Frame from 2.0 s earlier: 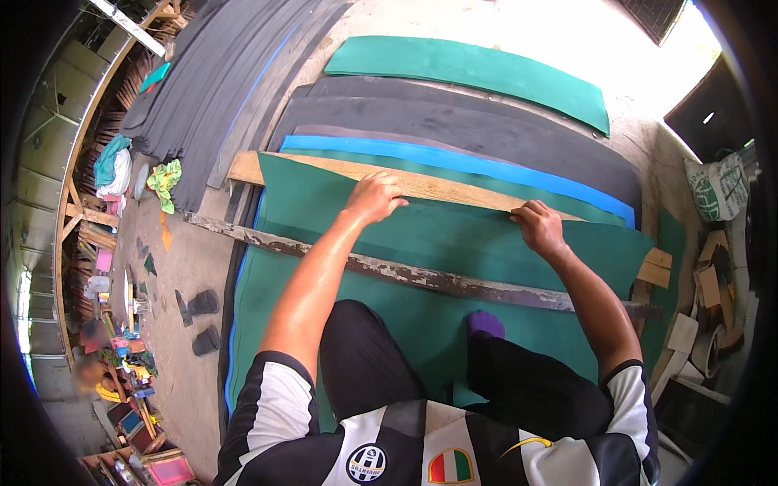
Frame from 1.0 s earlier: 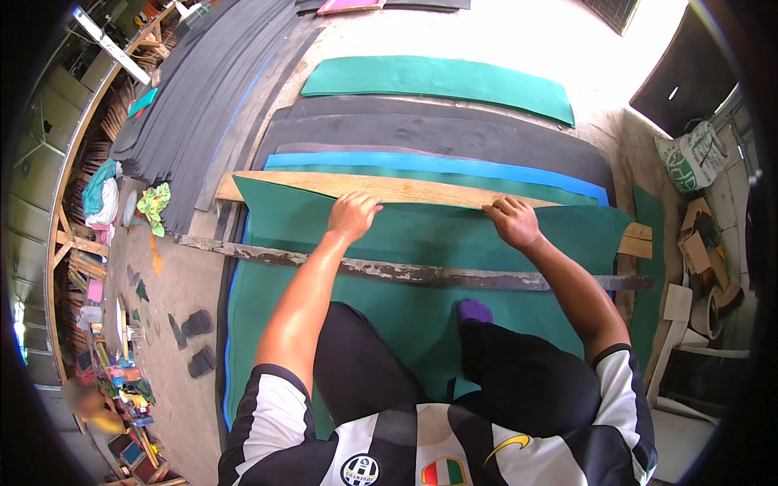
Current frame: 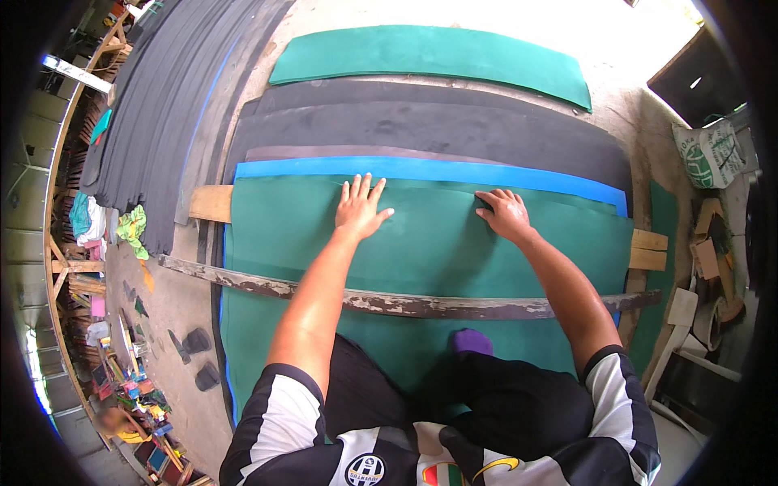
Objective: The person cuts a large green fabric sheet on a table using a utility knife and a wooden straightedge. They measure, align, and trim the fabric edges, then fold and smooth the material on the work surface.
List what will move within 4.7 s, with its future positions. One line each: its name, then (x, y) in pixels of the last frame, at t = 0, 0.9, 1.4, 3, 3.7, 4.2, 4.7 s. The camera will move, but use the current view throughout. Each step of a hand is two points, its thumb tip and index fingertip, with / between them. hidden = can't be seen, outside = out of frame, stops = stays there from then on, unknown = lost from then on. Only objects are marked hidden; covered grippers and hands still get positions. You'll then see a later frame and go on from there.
large green fabric sheet: (413, 340) (368, 361) stops
left hand: (390, 211)/(380, 175) (422, 258)/(390, 220) (467, 322)/(451, 315) unknown
right hand: (480, 210)/(480, 192) (482, 227)/(478, 207) (527, 322)/(525, 292) unknown

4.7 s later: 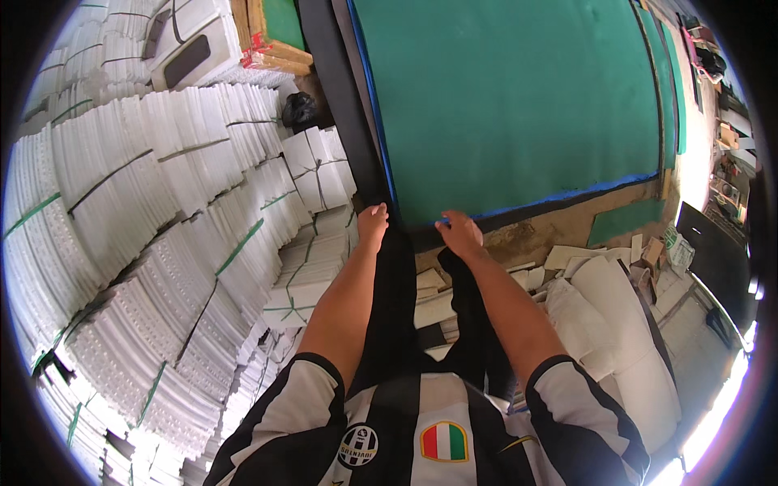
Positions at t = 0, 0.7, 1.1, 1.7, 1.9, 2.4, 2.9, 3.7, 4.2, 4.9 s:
large green fabric sheet: (517, 85) (500, 104) (496, 106) (504, 98) (507, 94) (506, 81) (517, 81) (507, 82) (502, 82) (492, 99)
left hand: (385, 202)/(383, 205) (381, 145)/(373, 140) (383, 139)/(370, 132) (416, 130)/(409, 132) (415, 128)/(411, 133) (419, 129)/(406, 119) (411, 103)/(406, 115) (390, 78)/(382, 76) (373, 85)/(369, 78) (390, 142)/(385, 150)
right hand: (439, 222)/(446, 212) (406, 190)/(411, 182) (407, 192)/(411, 183) (422, 173)/(425, 171) (427, 169)/(428, 168) (446, 164)/(444, 168) (431, 176)/(436, 175) (409, 193)/(414, 174) (402, 197)/(405, 178) (407, 207)/(413, 191)

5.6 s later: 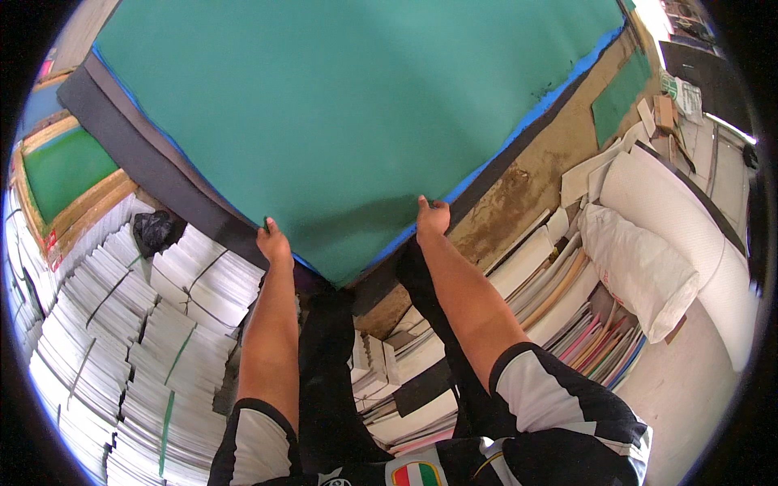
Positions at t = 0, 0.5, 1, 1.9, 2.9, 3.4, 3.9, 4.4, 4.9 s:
large green fabric sheet: (353, 61) (352, 63) (356, 60) outside outside hidden outside outside outside
left hand: (267, 217)/(273, 228) (265, 225)/(268, 229) (264, 212)/(260, 215) (180, 129)/(181, 138) (121, 83)/(127, 88) (115, 28)/(108, 20) (145, 81)/(169, 72) (117, 92)/(145, 73) (97, 118)/(121, 93)
right hand: (421, 198)/(432, 204) (421, 204)/(426, 209) (427, 205)/(439, 211) (358, 294)/(329, 252) (425, 333)/(387, 281) (524, 322)/(524, 268) (451, 278)/(445, 226) (412, 332)/(406, 290) (369, 374)/(370, 344)

